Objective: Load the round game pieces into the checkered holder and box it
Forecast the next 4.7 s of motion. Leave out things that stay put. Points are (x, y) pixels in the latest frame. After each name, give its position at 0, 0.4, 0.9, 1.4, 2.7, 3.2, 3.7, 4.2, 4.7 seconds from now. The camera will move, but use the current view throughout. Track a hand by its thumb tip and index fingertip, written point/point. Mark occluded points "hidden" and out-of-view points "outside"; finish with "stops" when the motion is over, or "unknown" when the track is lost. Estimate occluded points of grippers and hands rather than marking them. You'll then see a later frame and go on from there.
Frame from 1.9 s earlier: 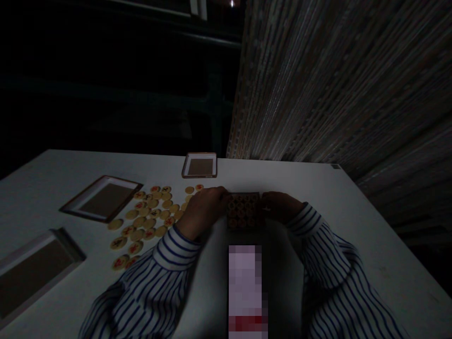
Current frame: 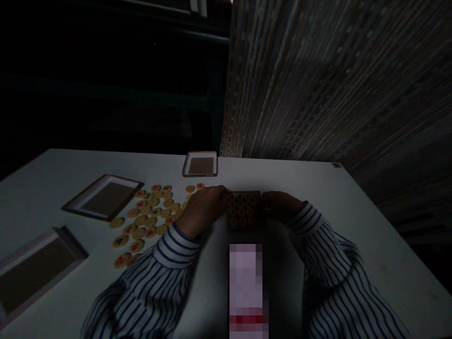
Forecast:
left hand: (228, 196)/(228, 196) (227, 196)/(227, 196) (221, 196)/(223, 196) (194, 228)/(198, 226) (141, 245)/(142, 234) (143, 243)/(145, 234) (145, 242)/(146, 234) (145, 242)/(147, 234) (137, 240)/(141, 228)
right hand: (261, 212)/(259, 211) (263, 209)/(261, 206) (271, 200)/(269, 202) (254, 210)/(254, 210) (183, 231)/(186, 227) (163, 246)/(170, 234) (163, 247)/(171, 233) (162, 247)/(168, 232) (175, 238)/(172, 230)

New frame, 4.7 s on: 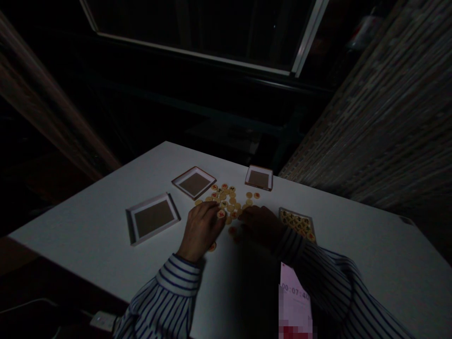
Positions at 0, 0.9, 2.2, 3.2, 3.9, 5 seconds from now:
round wooden game piece with red character: (221, 215) (240, 218) (287, 214) hidden hidden hidden
left hand: (222, 217)/(223, 209) (242, 223)/(242, 216) (288, 219)/(286, 211) (292, 228)/(293, 219) (291, 217)/(290, 214) (288, 216)/(287, 215)
right hand: (243, 227)/(239, 221) (274, 225)/(267, 216) (317, 216)/(310, 211) (303, 223)/(297, 223) (297, 221)/(291, 215) (297, 221)/(293, 215)

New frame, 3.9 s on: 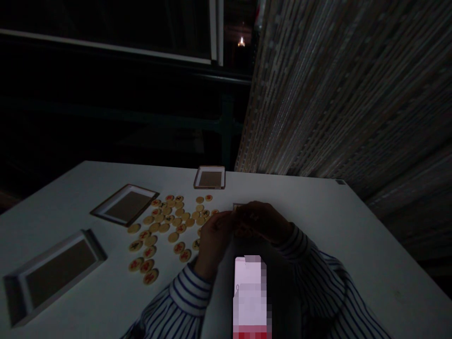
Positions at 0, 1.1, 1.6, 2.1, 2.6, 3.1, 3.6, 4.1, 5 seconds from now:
left hand: (233, 217)/(234, 213) (232, 216)/(234, 214) (233, 224)/(236, 217) (234, 227)/(236, 218) stops
right hand: (240, 220)/(235, 215) (241, 219)/(238, 214) (258, 210)/(256, 207) (266, 215)/(262, 212) (265, 217)/(262, 214) stops

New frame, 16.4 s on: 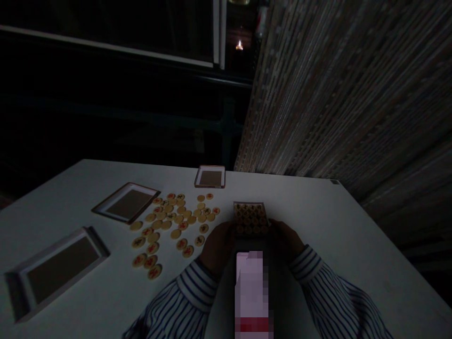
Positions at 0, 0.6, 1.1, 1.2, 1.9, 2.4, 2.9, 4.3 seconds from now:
left hand: (235, 230)/(239, 224) (234, 232)/(238, 226) (234, 231)/(241, 226) (235, 232)/(242, 227) (228, 253)/(233, 250) (198, 270)/(205, 262) (175, 284)/(182, 274) (116, 278)/(123, 267)
right hand: (271, 230)/(266, 220) (272, 231)/(266, 220) (272, 231)/(268, 220) (272, 231)/(268, 220) (272, 231)/(267, 227) (260, 244)/(258, 245) (238, 251)/(234, 250) (167, 284)/(173, 276)

